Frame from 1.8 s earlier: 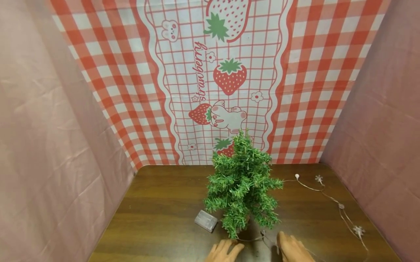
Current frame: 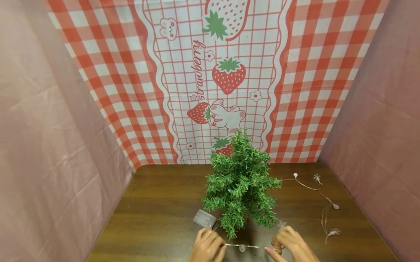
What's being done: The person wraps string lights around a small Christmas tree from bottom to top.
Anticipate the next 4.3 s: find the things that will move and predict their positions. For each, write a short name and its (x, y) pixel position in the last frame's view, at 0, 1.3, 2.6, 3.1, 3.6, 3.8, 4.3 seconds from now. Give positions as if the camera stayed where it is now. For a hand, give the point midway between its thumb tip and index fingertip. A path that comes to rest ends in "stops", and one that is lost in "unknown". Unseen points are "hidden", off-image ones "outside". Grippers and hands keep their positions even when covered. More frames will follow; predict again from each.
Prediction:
string lights with battery box: (249, 247) (276, 219) (282, 216) (289, 212) (287, 206) (287, 202) (284, 194)
left hand: (229, 242) (229, 216) (240, 214) (242, 213) (238, 214) (237, 216) (228, 218)
right hand: (274, 250) (308, 220) (328, 217) (340, 210) (329, 194) (321, 187) (305, 176)

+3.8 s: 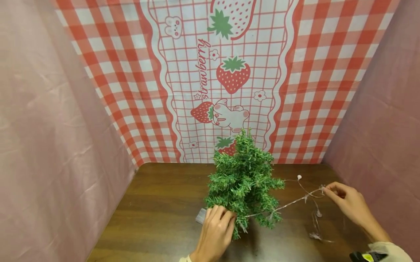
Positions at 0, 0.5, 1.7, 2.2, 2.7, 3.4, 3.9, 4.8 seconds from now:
string lights with battery box: (290, 204) (287, 195) (282, 175) (280, 170) (284, 166) (280, 159) (274, 167) (250, 132)
left hand: (239, 216) (230, 218) (182, 219) (183, 216) (184, 211) (186, 202) (188, 179) (226, 135)
right hand: (325, 189) (308, 178) (283, 155) (283, 144) (285, 135) (280, 126) (272, 123) (252, 124)

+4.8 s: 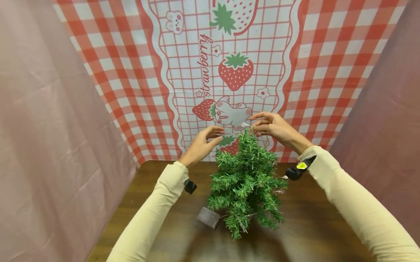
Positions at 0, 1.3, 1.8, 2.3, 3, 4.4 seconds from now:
string lights with battery box: (253, 131) (238, 131) (236, 134) (235, 128) (264, 145) (219, 145)
left hand: (228, 134) (235, 125) (234, 128) (222, 124) (215, 141) (213, 144)
right hand: (255, 122) (251, 131) (256, 135) (263, 140) (281, 151) (286, 168)

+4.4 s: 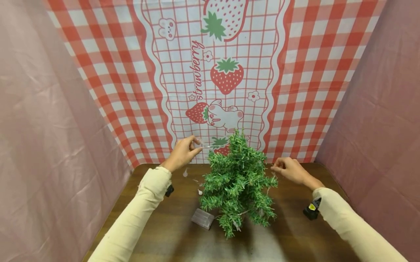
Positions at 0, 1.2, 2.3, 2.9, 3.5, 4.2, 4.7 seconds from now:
string lights with battery box: (211, 146) (204, 125) (200, 144) (189, 154) (182, 167) (181, 175) (182, 179)
left hand: (206, 145) (201, 126) (200, 144) (190, 154) (181, 167) (181, 178) (184, 183)
right hand: (276, 167) (277, 146) (275, 169) (269, 180) (288, 182) (281, 186) (233, 197)

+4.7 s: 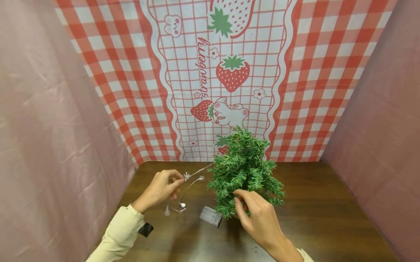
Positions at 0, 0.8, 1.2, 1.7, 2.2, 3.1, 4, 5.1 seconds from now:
string lights with battery box: (187, 177) (195, 185) (185, 200) (197, 209) (216, 211) (233, 230) (268, 221) (281, 206)
left hand: (188, 181) (196, 191) (191, 184) (194, 188) (204, 192) (218, 202) (224, 204) (224, 202)
right hand: (238, 196) (184, 224) (194, 219) (219, 234) (253, 236) (269, 261) (301, 233) (312, 203)

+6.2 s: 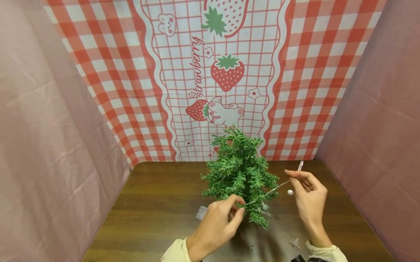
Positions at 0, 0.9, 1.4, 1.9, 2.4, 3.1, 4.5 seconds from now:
string lights with battery box: (272, 191) (293, 178) (297, 181) (287, 176) (281, 168) (276, 164) (236, 128)
left hand: (250, 205) (292, 179) (288, 181) (291, 191) (286, 220) (231, 230) (190, 157)
right hand: (294, 173) (293, 180) (292, 192) (297, 157) (301, 136) (291, 134) (243, 127)

